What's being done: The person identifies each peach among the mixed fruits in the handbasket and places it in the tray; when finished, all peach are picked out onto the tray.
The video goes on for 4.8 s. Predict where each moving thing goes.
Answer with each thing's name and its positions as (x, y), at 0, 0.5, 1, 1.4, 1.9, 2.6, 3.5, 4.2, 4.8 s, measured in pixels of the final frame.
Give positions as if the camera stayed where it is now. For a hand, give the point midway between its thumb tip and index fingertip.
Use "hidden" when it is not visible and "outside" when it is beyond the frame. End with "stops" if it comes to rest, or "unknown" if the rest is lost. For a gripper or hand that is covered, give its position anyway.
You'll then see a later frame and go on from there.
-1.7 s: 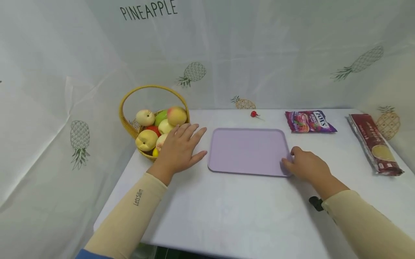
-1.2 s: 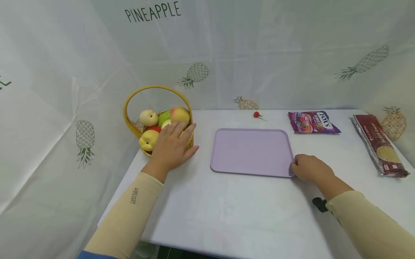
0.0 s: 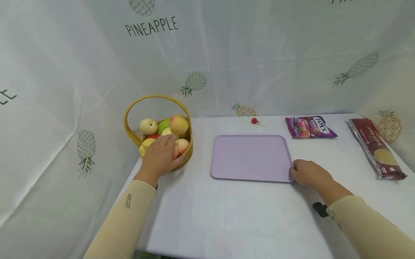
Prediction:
pink and cream peach: (172, 150) (173, 150) (173, 150) (174, 149) (174, 150) (179, 146) (190, 145) (203, 140) (213, 138)
left hand: (180, 147) (178, 150) (177, 151) (176, 151) (176, 151) (181, 148) (193, 145) (207, 142) (218, 142)

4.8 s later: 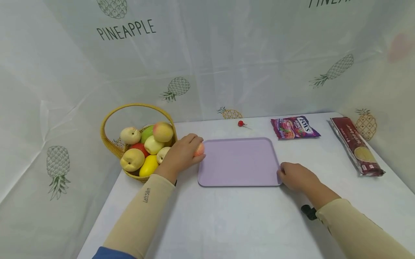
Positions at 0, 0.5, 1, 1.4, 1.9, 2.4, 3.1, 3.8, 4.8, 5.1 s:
pink and cream peach: (197, 149) (202, 148) (204, 149) (208, 150) (209, 149) (211, 147) (212, 148) (215, 152) (213, 147) (213, 149)
left hand: (204, 148) (209, 148) (210, 149) (214, 149) (216, 149) (216, 148) (219, 148) (220, 153) (216, 145) (211, 144)

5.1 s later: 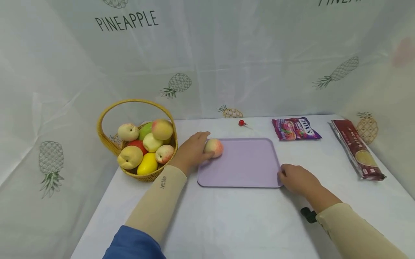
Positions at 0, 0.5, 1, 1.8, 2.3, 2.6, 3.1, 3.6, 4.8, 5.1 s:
yellow peach: (130, 157) (130, 157) (130, 157) (130, 157) (130, 157) (131, 156) (133, 155) (133, 155) (135, 152) (138, 150)
left hand: (213, 144) (203, 144) (195, 142) (171, 143) (156, 144) (148, 147) (142, 151) (139, 153) (137, 150) (140, 148)

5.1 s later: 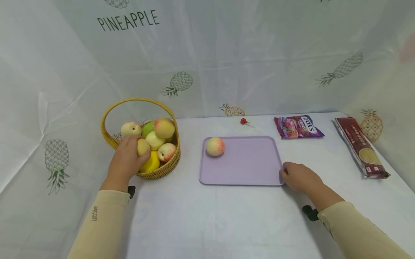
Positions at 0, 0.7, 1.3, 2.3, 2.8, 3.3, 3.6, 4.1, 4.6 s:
yellow peach: (140, 148) (151, 142) (164, 140) (190, 139) (203, 143) (212, 143) (217, 145) (225, 145) (228, 145)
left hand: (143, 146) (154, 139) (167, 137) (196, 138) (210, 142) (220, 143) (225, 144) (233, 144) (236, 144)

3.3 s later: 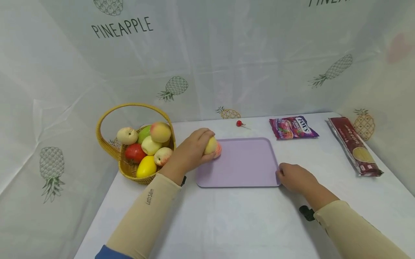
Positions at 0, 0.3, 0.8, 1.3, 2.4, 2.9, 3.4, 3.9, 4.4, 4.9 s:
yellow peach: (207, 145) (212, 147) (220, 147) (223, 147) (231, 145) (232, 145) (234, 145) stops
left hand: (216, 145) (220, 146) (228, 146) (232, 146) (239, 145) (241, 145) (242, 146) stops

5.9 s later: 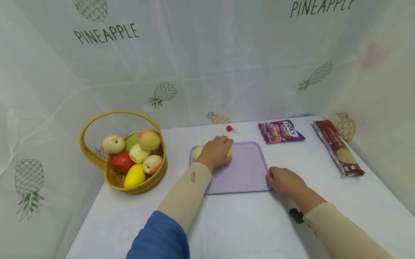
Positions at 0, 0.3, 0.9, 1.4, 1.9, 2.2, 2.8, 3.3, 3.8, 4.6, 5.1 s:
left hand: (233, 153) (233, 153) (228, 153) (222, 152) (211, 150) (208, 151) (198, 151) (193, 151) (180, 146) (166, 142) (160, 140)

